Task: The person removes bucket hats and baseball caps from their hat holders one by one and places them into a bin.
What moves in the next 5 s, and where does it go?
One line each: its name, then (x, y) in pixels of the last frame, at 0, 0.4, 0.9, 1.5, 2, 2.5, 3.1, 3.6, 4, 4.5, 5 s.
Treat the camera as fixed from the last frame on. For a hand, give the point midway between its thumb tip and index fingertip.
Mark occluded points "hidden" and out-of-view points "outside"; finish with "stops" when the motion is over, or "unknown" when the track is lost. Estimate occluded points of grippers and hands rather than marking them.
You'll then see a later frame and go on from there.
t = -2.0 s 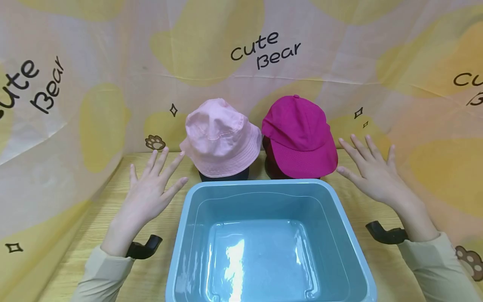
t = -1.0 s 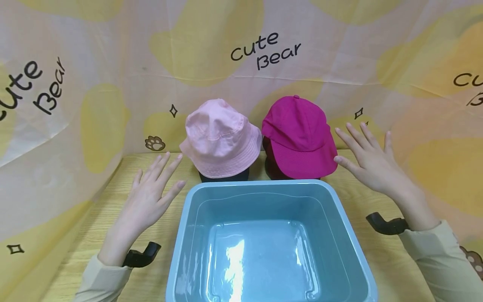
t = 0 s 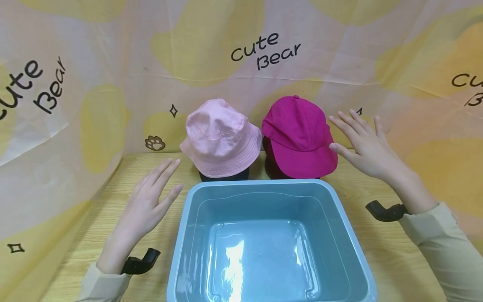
left hand: (177, 175) (175, 178) (177, 185) (178, 193) (179, 196) (180, 199) (183, 202) (184, 206) stops
right hand: (329, 132) (326, 124) (321, 118) (317, 113) (313, 108) (307, 107) (302, 102) (297, 102) (295, 102) (289, 102) (288, 101)

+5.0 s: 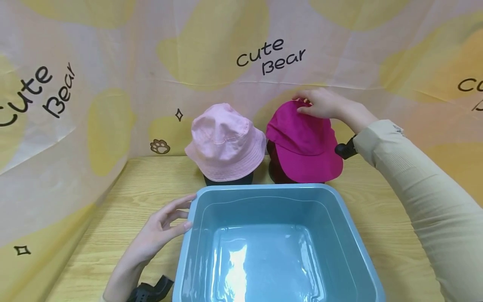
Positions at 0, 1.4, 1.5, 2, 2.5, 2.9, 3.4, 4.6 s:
magenta baseball cap: (304, 141) (304, 141) (304, 141) (305, 139) (305, 138) (306, 136) (310, 133) (324, 127)
right hand: (293, 105) (298, 105) (300, 104) (304, 101) (307, 99) (310, 99) (318, 95) (339, 88)

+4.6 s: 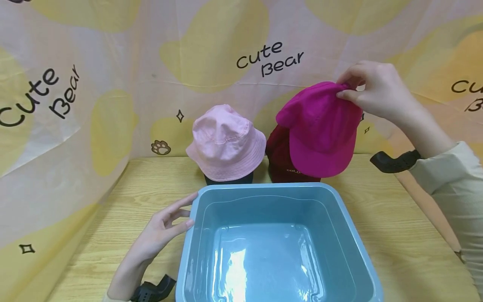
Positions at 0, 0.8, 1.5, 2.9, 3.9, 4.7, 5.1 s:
magenta baseball cap: (321, 128) (322, 127) (321, 133) (300, 179) (276, 225) (256, 242) (257, 254)
right hand: (335, 90) (338, 87) (341, 91) (307, 145) (283, 201) (265, 240) (264, 256)

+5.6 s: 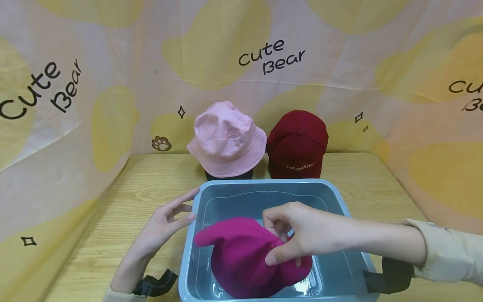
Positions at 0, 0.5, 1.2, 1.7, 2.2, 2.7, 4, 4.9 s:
magenta baseball cap: (253, 257) (286, 247) stops
right hand: (271, 254) (290, 227) (312, 231) (314, 234) (314, 229) (313, 221) (302, 183) (302, 162)

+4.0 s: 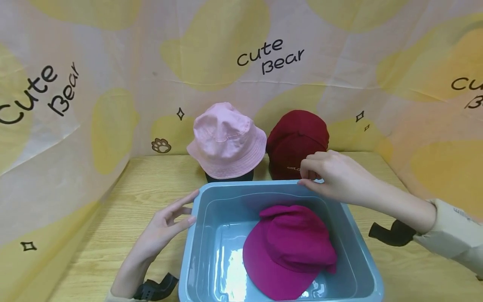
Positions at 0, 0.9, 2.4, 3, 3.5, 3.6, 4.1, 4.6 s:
right hand: (301, 184) (302, 162) (299, 136) stops

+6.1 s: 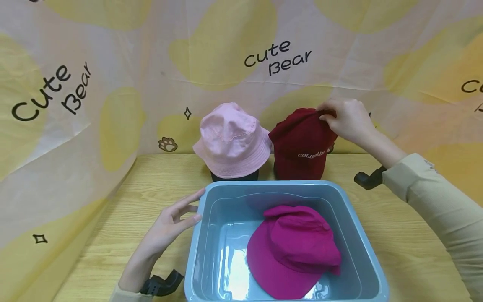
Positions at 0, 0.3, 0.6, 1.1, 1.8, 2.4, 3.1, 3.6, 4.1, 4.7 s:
dark red baseball cap with white lettering: (302, 143) (303, 141) (303, 137) (303, 135) (307, 133) (308, 129) (304, 129) (305, 125) (310, 131) (310, 147)
right hand: (318, 113) (319, 107) (319, 100) (320, 94) (327, 92) (331, 87) (329, 87) (337, 81) (341, 85) (337, 102)

